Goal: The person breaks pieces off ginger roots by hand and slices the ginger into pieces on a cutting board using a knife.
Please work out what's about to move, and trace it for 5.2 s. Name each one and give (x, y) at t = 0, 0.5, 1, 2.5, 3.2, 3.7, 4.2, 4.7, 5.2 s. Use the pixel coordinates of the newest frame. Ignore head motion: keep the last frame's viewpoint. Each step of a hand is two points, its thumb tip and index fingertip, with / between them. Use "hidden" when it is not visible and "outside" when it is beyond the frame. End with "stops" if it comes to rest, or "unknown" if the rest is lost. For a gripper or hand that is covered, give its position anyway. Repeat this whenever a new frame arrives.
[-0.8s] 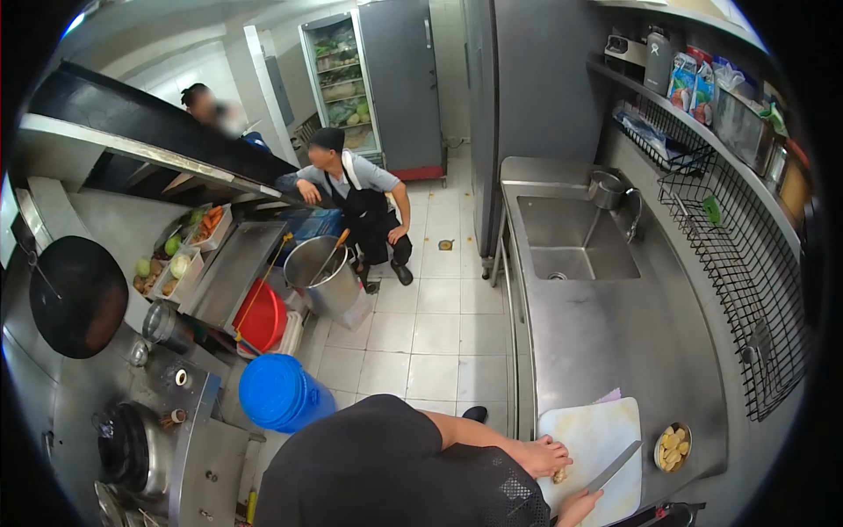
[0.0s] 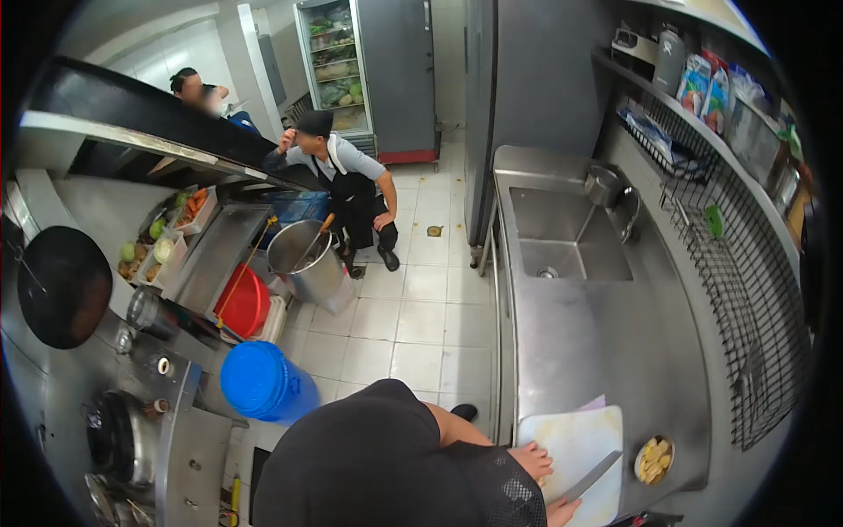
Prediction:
kitchen knife: (589, 478) (582, 487) (581, 487) (555, 488) (566, 471) (556, 485) (569, 458) (559, 480) (556, 497)
left hand: (530, 476)/(550, 464) (542, 478)/(561, 470) (544, 476)/(560, 471) (556, 463)/(567, 461) stops
right hand: (562, 496)/(571, 497) (559, 503)/(571, 504) (555, 502)/(555, 505) (529, 515)/(535, 514) (542, 496)/(549, 495) (529, 515)/(536, 513) (537, 490)/(543, 488) (533, 512)/(539, 510) (528, 524)/(534, 524)

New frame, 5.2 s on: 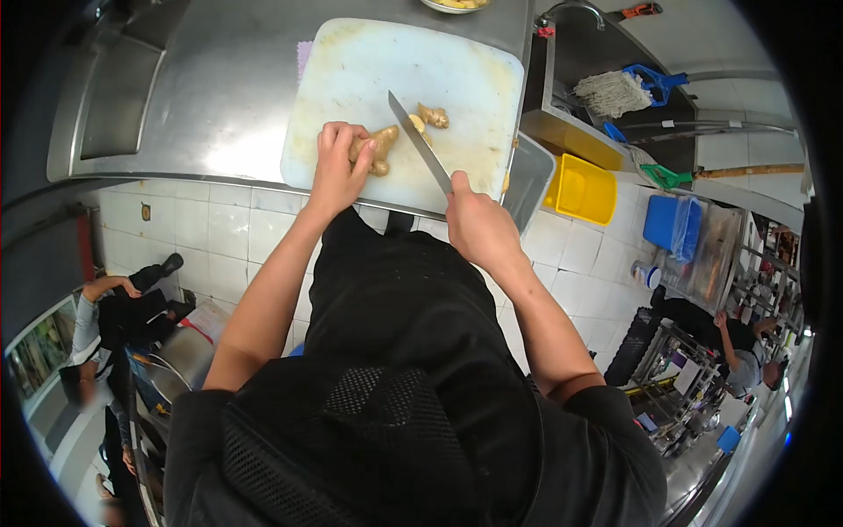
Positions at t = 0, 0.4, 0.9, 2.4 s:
kitchen knife: (425, 150) (423, 155) (404, 157) (393, 154)
right hand: (455, 205)/(460, 194) (449, 208)/(455, 199) (427, 218)/(435, 203) (424, 214)/(425, 199)

